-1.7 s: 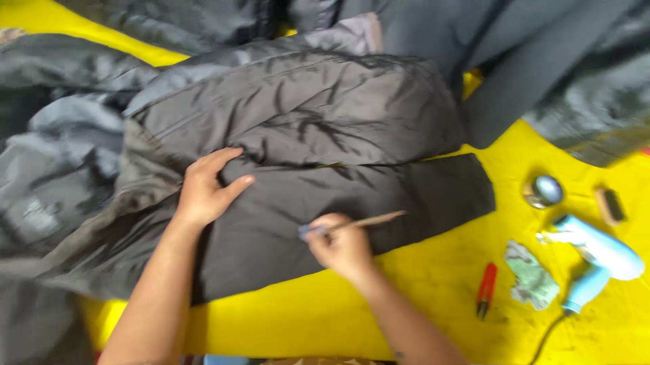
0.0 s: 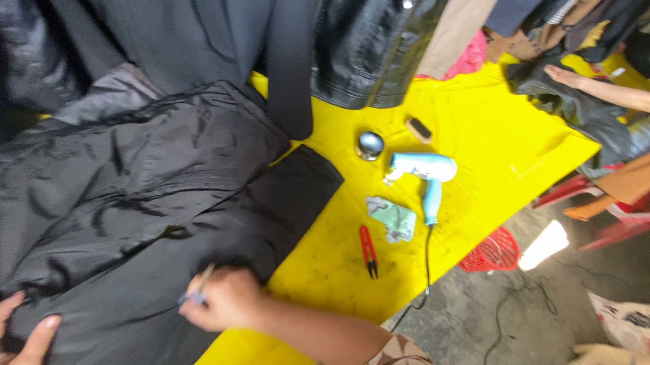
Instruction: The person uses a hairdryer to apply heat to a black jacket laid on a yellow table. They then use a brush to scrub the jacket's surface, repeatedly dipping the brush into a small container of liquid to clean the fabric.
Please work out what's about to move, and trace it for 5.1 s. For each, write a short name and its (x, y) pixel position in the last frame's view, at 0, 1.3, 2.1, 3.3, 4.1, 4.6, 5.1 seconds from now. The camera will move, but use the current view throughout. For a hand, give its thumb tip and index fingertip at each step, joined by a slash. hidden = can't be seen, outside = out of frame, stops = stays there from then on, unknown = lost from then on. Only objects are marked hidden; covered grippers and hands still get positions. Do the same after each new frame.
thin wooden-handled brush with blue-gray tip: (200, 285) (233, 233) (227, 291) (184, 339) (242, 230) (250, 234) (244, 250)
left hand: (57, 319)/(24, 296) (37, 331)/(3, 308) (39, 331)/(8, 306) (45, 331)/(9, 303) (44, 330)/(9, 301) (43, 330)/(9, 302) (41, 332)/(8, 307)
right hand: (182, 309)/(195, 296) (193, 262)/(205, 258) (185, 324)/(192, 316) (170, 353)/(175, 337) (212, 256)/(220, 247) (217, 257)/(227, 249) (209, 276)/(219, 268)

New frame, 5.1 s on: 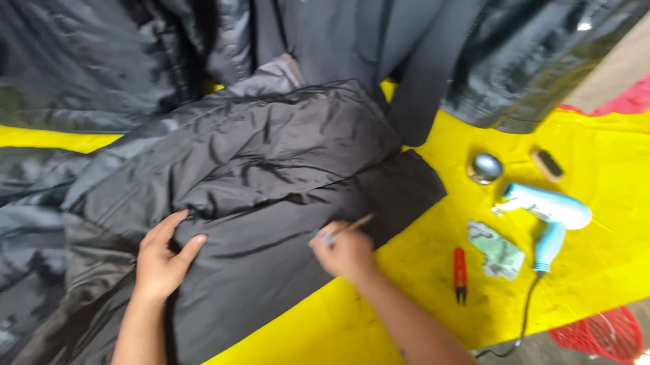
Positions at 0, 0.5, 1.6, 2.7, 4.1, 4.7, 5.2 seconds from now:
thin wooden-handled brush with blue-gray tip: (347, 229) (322, 257) (331, 231) (334, 218) (289, 221) (285, 303) (312, 272)
left hand: (201, 239)/(187, 213) (202, 237)/(187, 212) (203, 237)/(187, 212) (285, 259)/(277, 232) (237, 247)/(216, 216) (235, 241)/(217, 216) (226, 242)/(211, 218)
right hand: (314, 241)/(322, 237) (291, 271)/(300, 265) (303, 242)/(310, 237) (314, 225)/(317, 224) (251, 238)/(257, 232) (258, 288)/(258, 275) (270, 286)/(269, 276)

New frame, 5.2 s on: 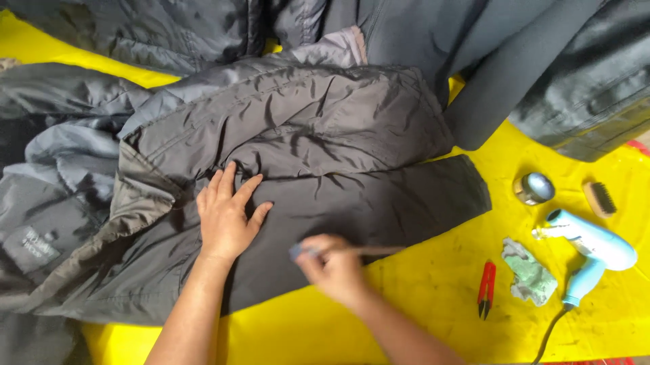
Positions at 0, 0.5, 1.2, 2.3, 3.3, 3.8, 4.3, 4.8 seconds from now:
thin wooden-handled brush with blue-gray tip: (346, 251) (335, 242) (325, 273) (304, 279) (290, 287) (286, 267) (279, 270) (280, 271)
right hand: (303, 256)/(302, 246) (295, 261)/(297, 252) (292, 289)/(295, 282) (280, 297)/(286, 294) (260, 307)/(268, 303) (253, 301)/(261, 300) (253, 290)/(260, 292) (249, 284)/(254, 275)

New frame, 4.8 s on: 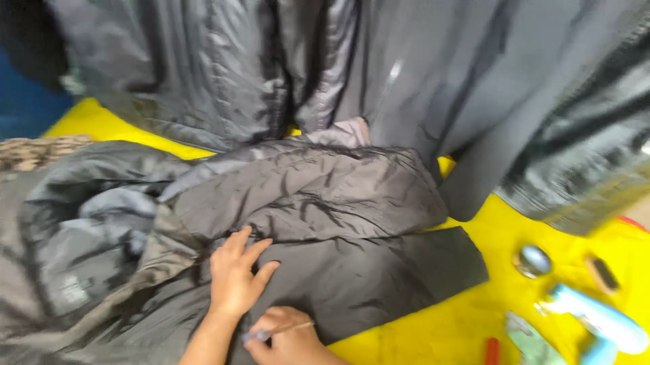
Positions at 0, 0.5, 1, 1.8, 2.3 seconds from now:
thin wooden-handled brush with blue-gray tip: (279, 331) (276, 324) (280, 322) (309, 306) (347, 311)
right hand: (249, 342)/(255, 332) (265, 334)/(266, 330) (270, 328)/(264, 318) (266, 346)/(268, 343) (311, 329)/(311, 328)

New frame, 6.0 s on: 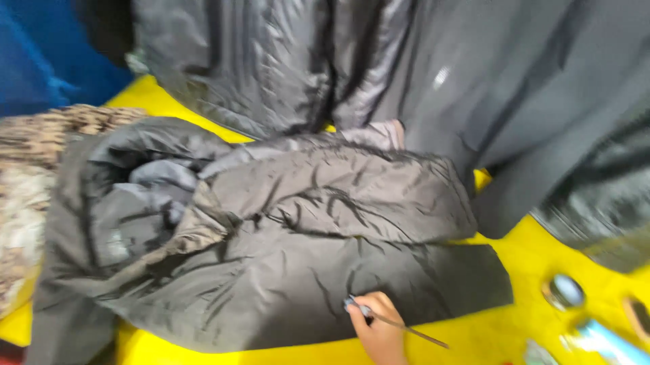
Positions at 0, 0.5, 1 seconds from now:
thin wooden-handled brush with blue-gray tip: (394, 323) (391, 341) (382, 335)
right hand: (353, 306)/(353, 305) (354, 327)/(358, 324) (343, 336)/(341, 329)

